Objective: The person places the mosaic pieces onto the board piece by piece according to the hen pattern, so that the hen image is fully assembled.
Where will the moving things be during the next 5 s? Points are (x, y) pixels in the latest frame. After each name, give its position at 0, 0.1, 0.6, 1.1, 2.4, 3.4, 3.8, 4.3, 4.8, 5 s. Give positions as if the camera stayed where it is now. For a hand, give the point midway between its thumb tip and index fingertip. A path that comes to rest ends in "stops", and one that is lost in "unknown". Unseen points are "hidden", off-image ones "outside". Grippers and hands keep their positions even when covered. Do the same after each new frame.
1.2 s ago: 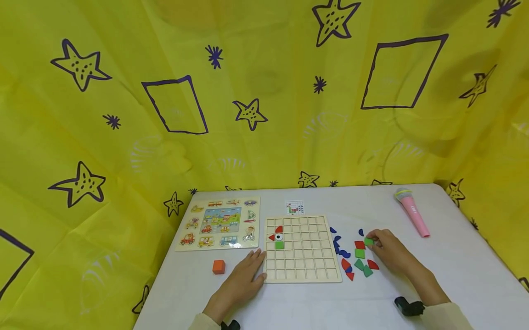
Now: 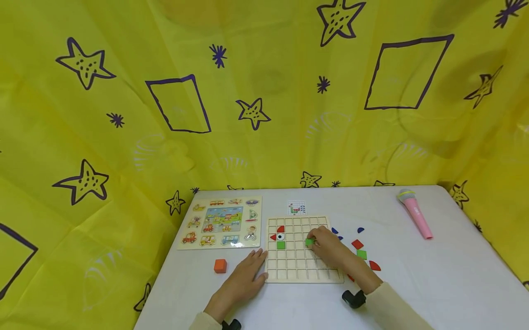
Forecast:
light green square tile: (310, 243) (304, 245) (286, 254) (282, 255) stops
dark green quarter-circle tile: (369, 272) (369, 272) (369, 272) (369, 272) hidden (372, 269) (374, 273) (369, 279) (349, 270) (331, 264)
right hand: (312, 244) (307, 247) (288, 256) (285, 258) (342, 257) (374, 272) (375, 276) (371, 283) (351, 274) (335, 268)

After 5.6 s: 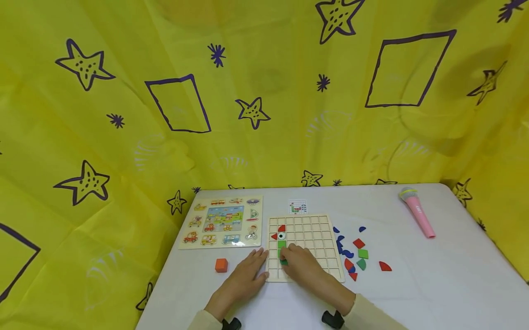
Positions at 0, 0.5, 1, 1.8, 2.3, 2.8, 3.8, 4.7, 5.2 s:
light green square tile: (363, 254) (363, 254) (363, 254) (363, 254) (363, 254) (358, 253) (333, 250) (292, 263) (292, 263)
right hand: (287, 267) (284, 266) (286, 264) (328, 258) unknown

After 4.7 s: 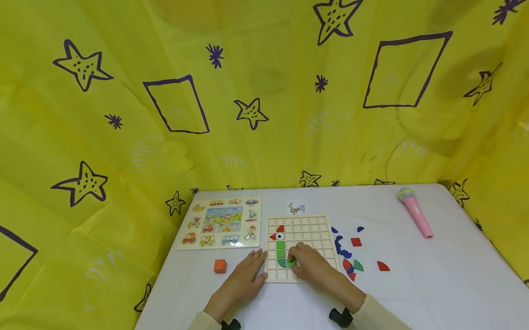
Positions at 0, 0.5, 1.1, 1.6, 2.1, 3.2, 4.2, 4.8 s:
dark green quarter-circle tile: (358, 265) (358, 265) (359, 266) (360, 266) (363, 264) (354, 251) (302, 262) (299, 263)
right hand: (294, 267) (294, 268) (329, 263) (360, 270) (364, 268) (354, 255) (303, 268) (304, 267)

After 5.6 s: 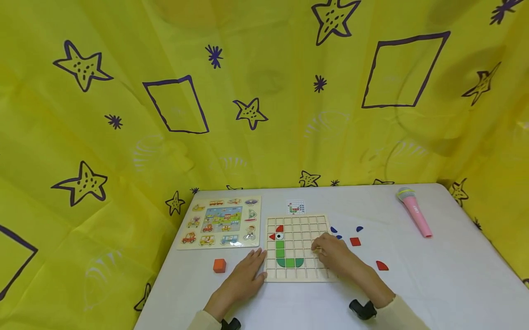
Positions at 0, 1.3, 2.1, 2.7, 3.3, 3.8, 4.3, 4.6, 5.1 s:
red quarter-circle tile: (382, 266) (382, 266) (381, 267) (369, 264) (367, 262) (370, 261) (350, 254) (314, 249) (290, 249)
right hand: (319, 255) (363, 232) (387, 271) (371, 266) (371, 264) (372, 264) (351, 259) (315, 254) (292, 255)

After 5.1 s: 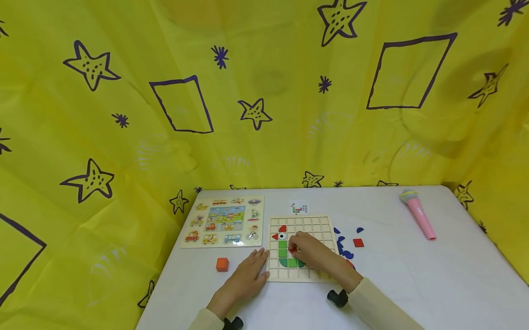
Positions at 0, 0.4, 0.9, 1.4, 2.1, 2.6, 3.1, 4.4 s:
red square tile: (358, 243) (358, 243) (358, 243) (358, 243) (358, 243) (358, 243) (355, 245) (303, 253)
right hand: (295, 255) (295, 256) (294, 257) (295, 256) (354, 241) (363, 245) (359, 247) (307, 255)

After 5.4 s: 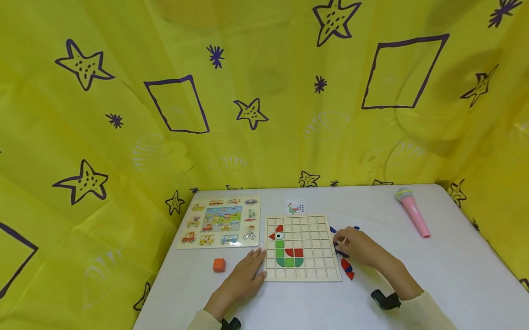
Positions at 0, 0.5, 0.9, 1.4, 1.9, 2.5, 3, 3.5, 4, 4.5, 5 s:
red quarter-circle tile: (345, 263) (345, 263) (345, 261) (354, 256) (363, 252) (364, 254) (360, 251) (323, 249) (308, 251) stops
right hand: (339, 247) (347, 266) (346, 262) (363, 256) (364, 255) (365, 257) (361, 254) (325, 253) (310, 257) stops

